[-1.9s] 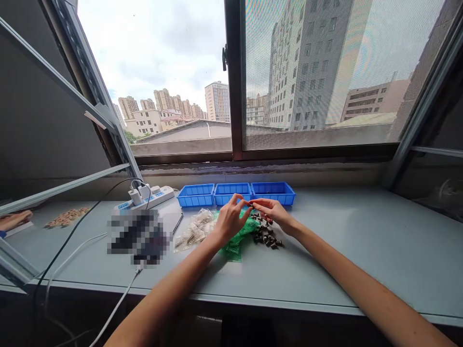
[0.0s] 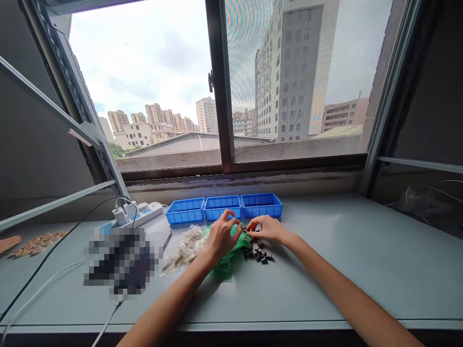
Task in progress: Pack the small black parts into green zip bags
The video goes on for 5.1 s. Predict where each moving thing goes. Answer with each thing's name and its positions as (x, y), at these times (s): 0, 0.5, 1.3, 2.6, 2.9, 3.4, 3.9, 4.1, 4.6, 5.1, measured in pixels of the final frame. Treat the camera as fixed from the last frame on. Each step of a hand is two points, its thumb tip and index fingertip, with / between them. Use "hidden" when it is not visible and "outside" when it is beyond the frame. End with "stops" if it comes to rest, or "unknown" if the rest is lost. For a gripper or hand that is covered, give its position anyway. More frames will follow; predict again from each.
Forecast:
small black part: hidden hidden (250, 231) (242, 219) (242, 220) (240, 221) (240, 217) (246, 216) (250, 212) (254, 209)
left hand: (239, 224)/(239, 227) (240, 225)/(238, 236) (253, 243)/(253, 248) (239, 224)/(240, 220) (241, 222)/(240, 219) (243, 226)/(240, 224) (241, 222)/(240, 218) (239, 221)/(238, 220) (242, 224)/(238, 226) (244, 224)/(239, 227)
right hand: (249, 234)/(246, 234) (250, 234)/(248, 234) (251, 233)/(251, 232) (241, 220)/(239, 214) (242, 221)/(239, 214) (241, 223)/(240, 218) (242, 220)/(239, 217) (243, 217)/(243, 217) (247, 211)/(250, 215) (253, 209)/(255, 208)

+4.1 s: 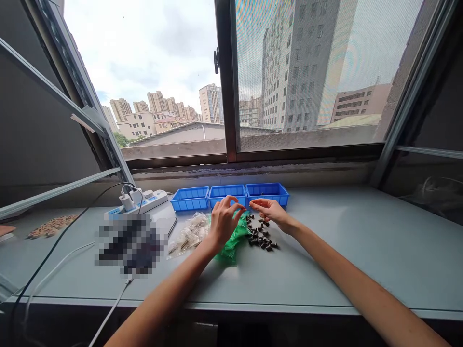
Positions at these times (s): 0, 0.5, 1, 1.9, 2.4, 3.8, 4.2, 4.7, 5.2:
small black part: (250, 204) (255, 201) (259, 197) (262, 194) (260, 194) hidden hidden hidden hidden
left hand: (243, 209)/(242, 208) (246, 211)/(242, 214) (249, 212)/(243, 215) (245, 213)/(244, 214) (246, 212)/(245, 214) (247, 216)/(246, 217) (247, 214)/(247, 214) (248, 215)/(251, 215) (247, 219)/(247, 221)
right hand: (248, 205)/(247, 205) (252, 200)/(254, 203) (258, 197)/(259, 196) (260, 192)/(261, 195) (259, 192)/(259, 196) (251, 214)/(252, 216) (253, 222)/(250, 221) stops

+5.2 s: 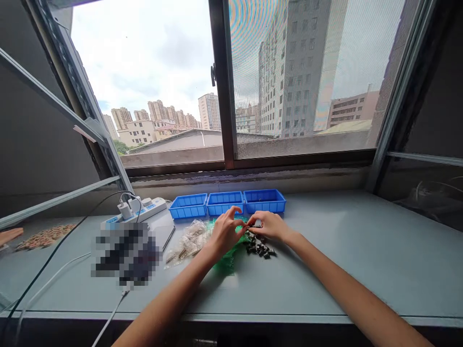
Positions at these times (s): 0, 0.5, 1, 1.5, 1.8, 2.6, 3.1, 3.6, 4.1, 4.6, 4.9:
small black part: hidden hidden hidden (248, 226) (249, 225) (247, 222) (248, 222) (246, 217) (245, 215) stops
left hand: (245, 227)/(246, 228) (247, 231)/(243, 230) (245, 224)/(245, 225) (245, 225)/(246, 226) (245, 228)/(245, 227) (245, 226)/(246, 228) (247, 223)/(248, 224) (248, 228)/(248, 229) (250, 220)/(243, 220) (244, 215)/(243, 213) (242, 214)/(241, 213)
right hand: (250, 229)/(248, 229) (250, 230)/(248, 229) (250, 229)/(249, 229) (250, 228)/(249, 229) (253, 228)/(250, 229) (250, 223)/(247, 223) (251, 223)/(248, 223) (247, 219)/(243, 217) (246, 213)/(244, 211) stops

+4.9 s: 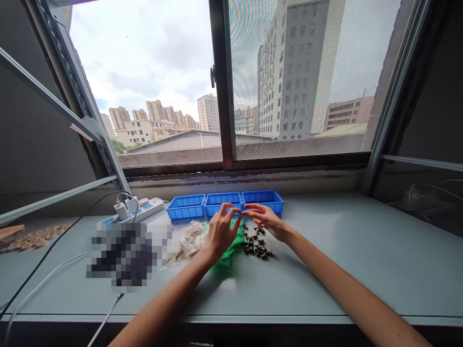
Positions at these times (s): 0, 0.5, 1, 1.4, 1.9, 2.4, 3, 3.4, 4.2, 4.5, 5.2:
small black part: (242, 213) (243, 215) (242, 212) (252, 206) (265, 199) hidden hidden hidden hidden hidden hidden
left hand: (240, 215)/(239, 214) (242, 215)/(243, 214) (241, 214)/(241, 213) (240, 218)/(238, 220) (241, 216)/(239, 221) (241, 216)/(239, 222) (241, 219)/(240, 224) (240, 220)/(239, 224) (240, 221)/(239, 225) (240, 221)/(239, 224) (244, 224)/(242, 224)
right hand: (244, 213)/(242, 208) (243, 220)/(238, 219) (245, 215)/(239, 215) (248, 205)/(249, 208) (264, 199)/(262, 199) (253, 210)/(252, 210) (253, 230)/(254, 230) (255, 231)/(256, 231) (249, 229)/(250, 230) (251, 233)/(248, 229) (247, 219)/(247, 216)

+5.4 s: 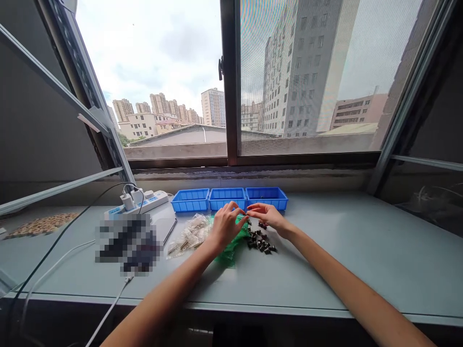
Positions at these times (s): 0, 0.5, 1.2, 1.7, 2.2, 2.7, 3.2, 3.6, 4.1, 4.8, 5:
small black part: (247, 213) (245, 210) (245, 212) (253, 204) (266, 196) hidden hidden hidden hidden hidden hidden
right hand: (246, 213)/(245, 211) (247, 213)/(242, 210) (245, 212)/(243, 210) (250, 204)/(250, 206) (264, 196)/(264, 197) (265, 198)/(262, 191) (256, 216)/(255, 215) (253, 219)/(257, 222) (252, 218)/(257, 224) (252, 217)/(255, 221) (253, 216)/(255, 218)

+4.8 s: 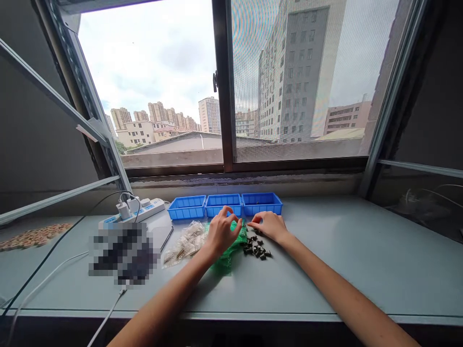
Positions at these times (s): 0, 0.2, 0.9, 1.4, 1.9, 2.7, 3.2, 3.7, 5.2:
small black part: (247, 225) (249, 224) (248, 218) (242, 219) (242, 218) (241, 215) (254, 205) hidden hidden
right hand: (249, 224)/(252, 227) (249, 223)/(251, 224) (248, 219)/(249, 219) (241, 218)/(242, 217) (241, 219)/(241, 215) (241, 217)/(239, 214) (253, 203)/(251, 205) (256, 208)/(255, 202) (251, 230)/(254, 232)

